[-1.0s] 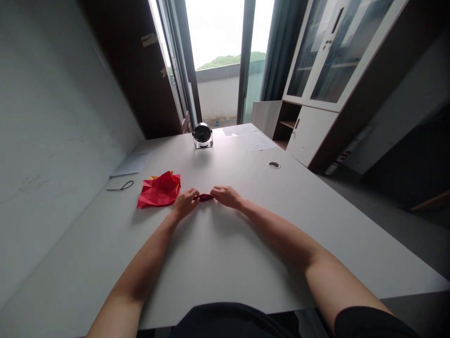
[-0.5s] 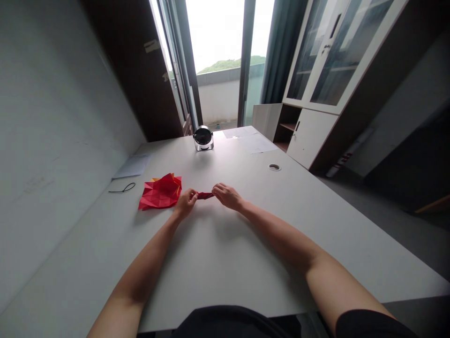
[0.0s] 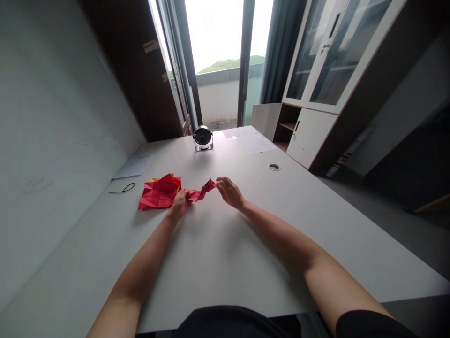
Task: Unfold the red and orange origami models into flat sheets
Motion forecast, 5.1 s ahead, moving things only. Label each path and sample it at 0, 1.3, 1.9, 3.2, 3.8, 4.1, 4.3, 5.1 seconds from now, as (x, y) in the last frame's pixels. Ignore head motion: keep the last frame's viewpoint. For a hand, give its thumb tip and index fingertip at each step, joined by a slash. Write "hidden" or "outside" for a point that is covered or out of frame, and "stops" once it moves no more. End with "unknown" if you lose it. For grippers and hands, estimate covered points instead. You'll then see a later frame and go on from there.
red origami paper: (200, 193) (202, 200) (202, 202) (201, 190) (205, 192) (206, 191) (209, 192) (214, 186)
left hand: (188, 190)/(188, 192) (194, 188)/(197, 191) (190, 187)/(195, 191) (193, 188)/(196, 189) (197, 190)/(200, 191) (194, 188)/(197, 190) (193, 188)/(196, 188) (200, 192)/(197, 195)
right hand: (218, 188)/(215, 188) (208, 203)/(205, 198) (211, 202)/(210, 201) (212, 190)/(214, 191) (213, 191)/(213, 191) (222, 181)/(223, 184) (226, 177)/(227, 180) (227, 179)/(226, 179)

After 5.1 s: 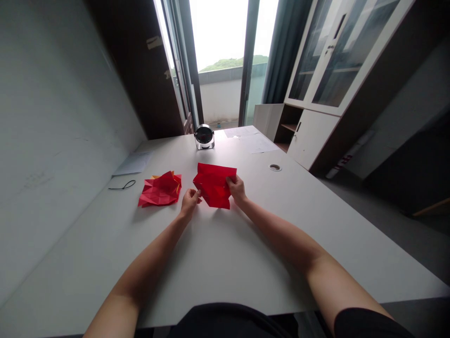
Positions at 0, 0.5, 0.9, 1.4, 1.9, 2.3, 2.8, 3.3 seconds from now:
red origami paper: (214, 185) (215, 182) (212, 183) (212, 184) (207, 191) (207, 197) (188, 190) (171, 191)
left hand: (201, 190)/(198, 194) (195, 189)/(193, 192) (191, 187)/(191, 188) (192, 188)/(191, 190) (191, 187)/(192, 191) (190, 186)/(191, 188) (166, 177)/(169, 182) (166, 189)/(161, 184)
right hand: (228, 178)/(227, 179) (230, 176)/(230, 177) (228, 176)/(228, 176) (229, 176)/(228, 176) (222, 181)/(222, 180) (218, 185)/(217, 184) (219, 184)/(220, 187) (218, 185)/(219, 188)

